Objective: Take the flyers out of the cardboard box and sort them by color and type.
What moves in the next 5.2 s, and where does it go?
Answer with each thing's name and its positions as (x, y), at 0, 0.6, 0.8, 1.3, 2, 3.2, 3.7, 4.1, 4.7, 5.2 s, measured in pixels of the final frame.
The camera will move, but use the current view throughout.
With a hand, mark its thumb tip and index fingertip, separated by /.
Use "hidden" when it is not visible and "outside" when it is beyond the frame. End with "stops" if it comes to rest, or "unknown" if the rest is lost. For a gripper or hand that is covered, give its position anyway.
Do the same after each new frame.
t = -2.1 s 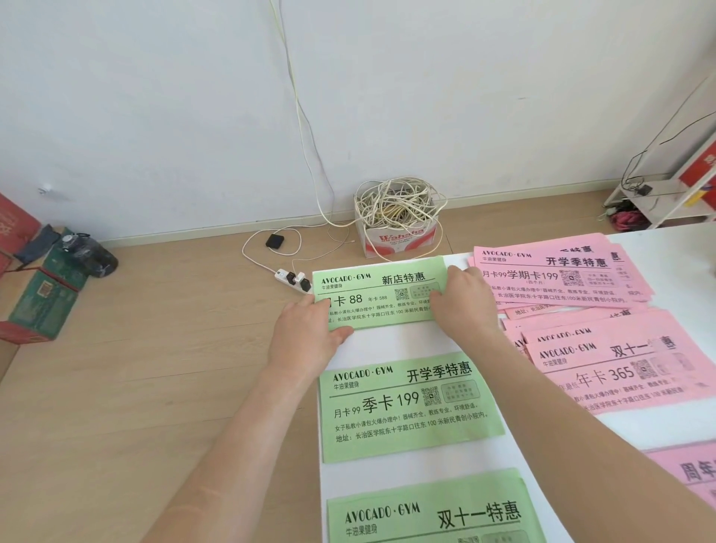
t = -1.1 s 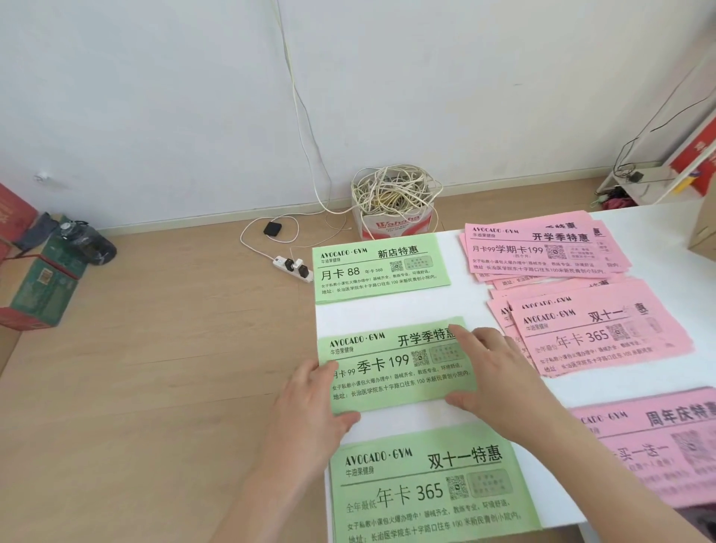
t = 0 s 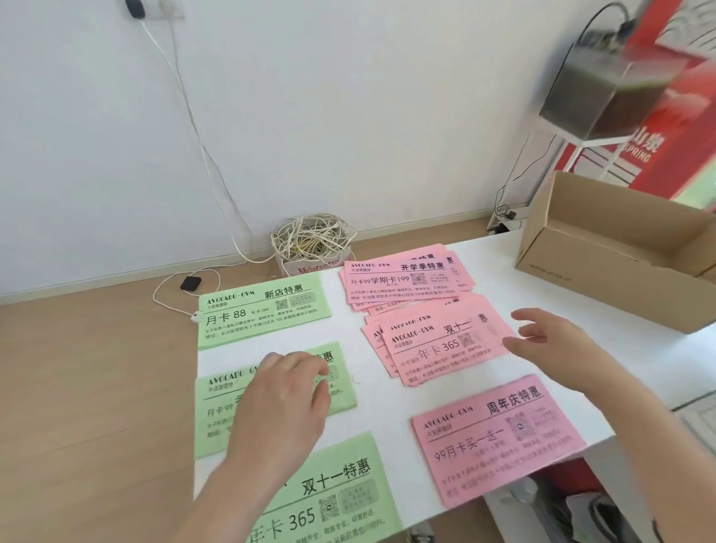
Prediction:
stack of salmon-pink 365 flyers: (439, 339) (443, 347) (445, 347) (451, 354) (459, 318) (453, 315) (447, 314) (454, 317) (452, 324) (442, 319)
left hand: (325, 388)/(328, 374) (427, 362)/(396, 320) (425, 363)/(388, 309) (412, 359)/(407, 330) (428, 340)/(422, 315) (425, 323)/(419, 309) (411, 329)/(411, 305) (402, 298)/(407, 289) (396, 298)/(405, 291) (397, 340)/(396, 318)
right hand: (502, 339)/(505, 314) (480, 336)/(485, 309) (483, 341)/(485, 306) (482, 343)/(476, 303) (495, 309)/(518, 259) (504, 308)/(497, 282) (505, 309)/(499, 284) (501, 307)/(492, 287) (498, 308)/(481, 281) (496, 313)/(493, 280)

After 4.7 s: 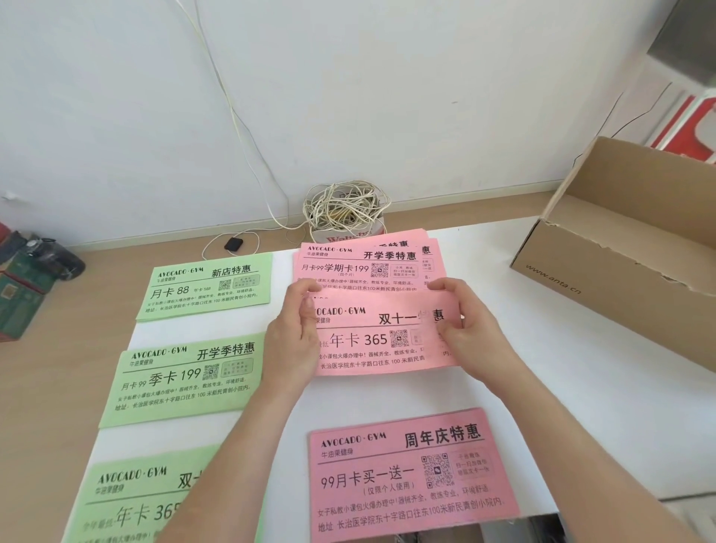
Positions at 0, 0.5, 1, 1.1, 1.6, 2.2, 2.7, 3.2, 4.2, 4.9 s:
stack of salmon-pink 365 flyers: (381, 333) (376, 325) (377, 325) (377, 328) (373, 353) stops
stack of pink 199 flyers: (368, 265) (368, 265) (368, 265) (368, 265) (368, 265) (368, 265) (368, 265) (378, 267) (391, 232) (385, 251)
left hand: (311, 296)/(323, 289) (321, 341)/(324, 316) (322, 340)/(320, 317) (324, 340)/(323, 318) (324, 371)/(310, 338) (352, 373)/(341, 344) (322, 321)/(322, 308) (359, 290)/(331, 266) (357, 250)/(347, 198) (334, 267)/(328, 232)
right hand: (448, 320)/(428, 285) (443, 326)/(435, 286) (441, 323)/(442, 283) (442, 324)/(435, 297) (434, 332)/(420, 311) (432, 334)/(442, 295) (467, 312)/(471, 283) (409, 286)/(430, 244) (433, 228)/(435, 210) (439, 252)/(448, 203)

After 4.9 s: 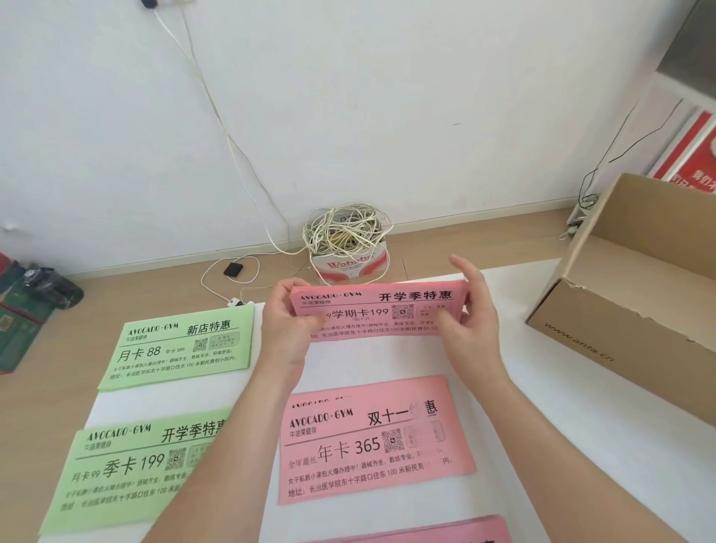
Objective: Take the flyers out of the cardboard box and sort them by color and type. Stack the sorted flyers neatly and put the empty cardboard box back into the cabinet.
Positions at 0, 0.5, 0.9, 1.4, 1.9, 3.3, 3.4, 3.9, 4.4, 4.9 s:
stack of pink 199 flyers: (379, 311) (374, 309) (370, 309) (363, 307) (355, 323) (360, 316) (350, 319) stops
left hand: (322, 325)/(313, 289) (303, 282)/(314, 295) (328, 304)/(314, 294) (312, 322)/(308, 299) (302, 334)/(292, 318) (336, 352)/(334, 309) (338, 364)/(336, 320) (338, 489)/(350, 390) outside/(366, 496) outside
right hand: (442, 313)/(451, 256) (417, 309)/(422, 263) (423, 304)/(416, 291) (427, 311)/(408, 285) (413, 313)/(401, 266) (388, 324)/(387, 288) (387, 385)/(377, 316) (410, 482)/(380, 379) outside/(400, 521) outside/(398, 533)

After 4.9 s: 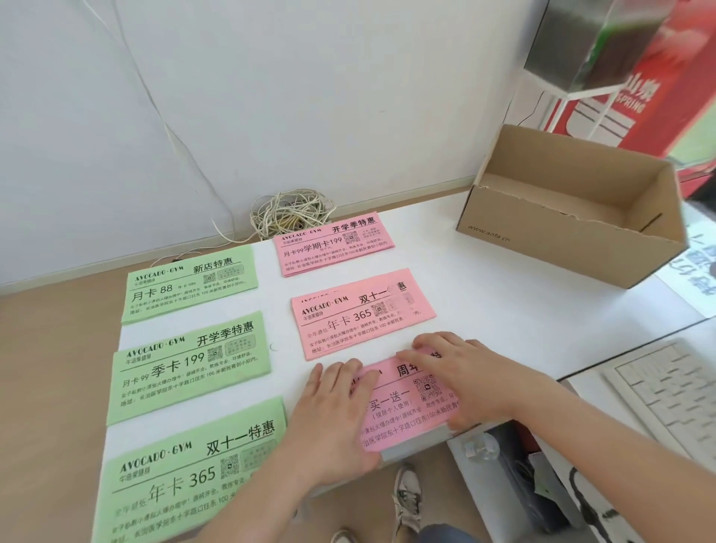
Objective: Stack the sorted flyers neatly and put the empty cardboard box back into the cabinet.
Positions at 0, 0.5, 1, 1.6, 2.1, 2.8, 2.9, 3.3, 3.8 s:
open cardboard box: (576, 204) (576, 204) (572, 200) (549, 144) (696, 259) outside outside outside (331, 488)
left hand: (387, 448)/(378, 360) (455, 293)/(441, 265) (594, 234)/(588, 207) (499, 190)/(493, 200) (466, 312)/(491, 271) outside outside outside outside/(316, 531)
right hand: (445, 423)/(396, 346) (527, 296)/(540, 226) (651, 265)/(637, 259) (605, 279)/(611, 238) outside outside outside outside (367, 539)/(370, 515)

